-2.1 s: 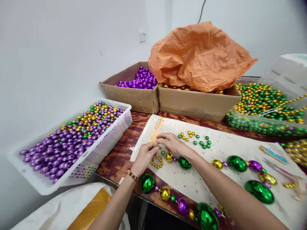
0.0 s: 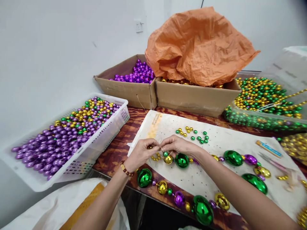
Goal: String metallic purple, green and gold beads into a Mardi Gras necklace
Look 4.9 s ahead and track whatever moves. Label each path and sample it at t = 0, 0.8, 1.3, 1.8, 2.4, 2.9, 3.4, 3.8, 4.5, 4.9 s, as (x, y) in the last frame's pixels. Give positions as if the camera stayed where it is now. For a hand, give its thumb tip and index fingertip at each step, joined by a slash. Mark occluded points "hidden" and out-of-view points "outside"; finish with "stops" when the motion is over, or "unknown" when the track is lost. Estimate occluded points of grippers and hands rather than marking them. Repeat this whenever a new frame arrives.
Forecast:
left hand: (159, 148)/(161, 151) (146, 133)/(148, 133) (154, 149)/(154, 154) (148, 138)/(149, 142) (157, 131)/(156, 137) (214, 35)/(205, 58) unknown
right hand: (162, 150)/(159, 151) (172, 143)/(174, 148) (181, 147)/(176, 150) (174, 149)/(175, 155) (176, 131)/(173, 136) unknown

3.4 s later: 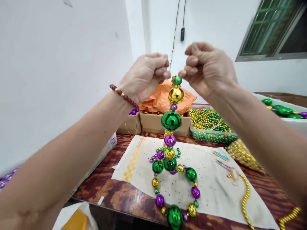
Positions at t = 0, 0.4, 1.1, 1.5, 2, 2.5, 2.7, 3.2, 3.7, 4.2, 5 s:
purple, green and gold bead necklace: (172, 157) (198, 156) (196, 185) (190, 177) (196, 178) (200, 177) (203, 167) (220, 170) (203, 183) (195, 181) (189, 180)
left hand: (169, 56)/(164, 58) (194, 13)/(191, 8) (180, 107)/(180, 114) (199, 141)/(204, 150) (196, 147)/(204, 152) (210, 144)/(205, 137) (211, 127)/(202, 120) (218, 100)/(217, 94) (210, 153)/(210, 150) (207, 166)/(206, 168) (201, 170)/(198, 172)

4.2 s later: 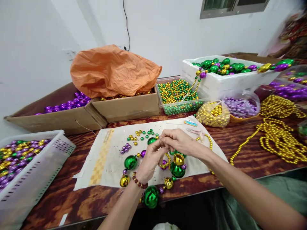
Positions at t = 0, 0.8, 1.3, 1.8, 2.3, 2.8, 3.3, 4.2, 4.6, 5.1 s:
purple, green and gold bead necklace: (156, 169) (155, 166) (156, 166) (155, 165) (154, 165) (156, 163) stops
left hand: (169, 148)/(169, 149) (164, 152)/(163, 155) (165, 160)/(164, 162) (164, 161)/(164, 163) (161, 162)/(161, 165) (159, 157)/(159, 159) (165, 156)/(164, 157) (160, 155)/(159, 157) (160, 155)/(161, 156) (159, 157)/(161, 157)
right hand: (164, 139)/(164, 146) (169, 178)/(165, 181) (167, 174)/(164, 174) (171, 158)/(172, 164) (166, 151)/(166, 157) (169, 153)/(170, 162) (163, 147)/(162, 151) (164, 155)/(160, 157) stops

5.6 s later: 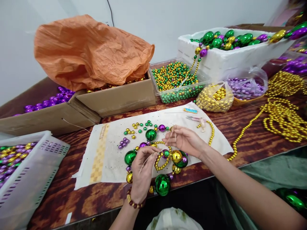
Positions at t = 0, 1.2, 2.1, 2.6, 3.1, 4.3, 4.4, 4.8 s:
small pink-handled scissors: (196, 119) (196, 119) (196, 119) (196, 119) (196, 119) (195, 117) (194, 116) (168, 145)
left hand: (156, 153)/(155, 153) (158, 146)/(156, 148) (155, 148)/(154, 150) (153, 147)/(153, 149) (155, 143)/(153, 145) (157, 141)/(154, 143) stops
right hand: (175, 132)/(175, 132) (160, 132)/(155, 132) (156, 147)/(156, 150) (167, 142)/(166, 144) (167, 138)/(169, 138) (199, 117)/(197, 117) (198, 116)/(195, 115) (177, 144)/(170, 144)

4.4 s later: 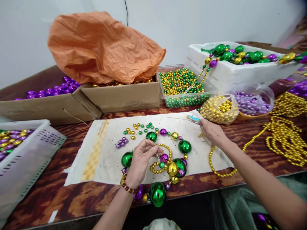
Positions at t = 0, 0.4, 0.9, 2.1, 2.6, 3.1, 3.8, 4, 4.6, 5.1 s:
small pink-handled scissors: (199, 125) (174, 152) (166, 155) (195, 128) (200, 127) (201, 130) stops
blue and yellow lighter: (193, 118) (193, 118) (193, 118) (193, 118) (193, 118) (194, 114) (180, 148) (182, 145) (171, 185) (171, 157)
left hand: (158, 146)/(155, 147) (159, 145)/(156, 145) (162, 142)/(160, 142) outside unknown
right hand: (201, 125)/(198, 124) (180, 153)/(171, 151) (170, 159)/(165, 159) (194, 129)/(194, 128) (198, 122)/(198, 121) (195, 118)/(192, 116) (180, 151)/(175, 152) (181, 148)/(176, 148) (173, 190)/(171, 181) (169, 168)/(165, 163)

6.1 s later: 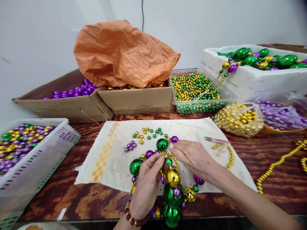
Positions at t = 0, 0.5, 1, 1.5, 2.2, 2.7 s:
purple, green and gold bead necklace: (168, 180) (168, 179) (169, 179) (171, 176) (166, 181) (161, 183)
blue and yellow lighter: hidden hidden hidden (206, 123) (215, 133) (215, 133)
left hand: (164, 158)/(167, 153) (166, 158)/(169, 155) (166, 158)/(169, 155) (165, 160)/(169, 156) (131, 156)/(145, 163) (116, 161)/(134, 172)
right hand: (171, 149)/(175, 157) (172, 148)/(176, 154) (173, 149)/(177, 155) (201, 125)/(202, 126) (183, 155)/(177, 152) (171, 161)/(166, 161)

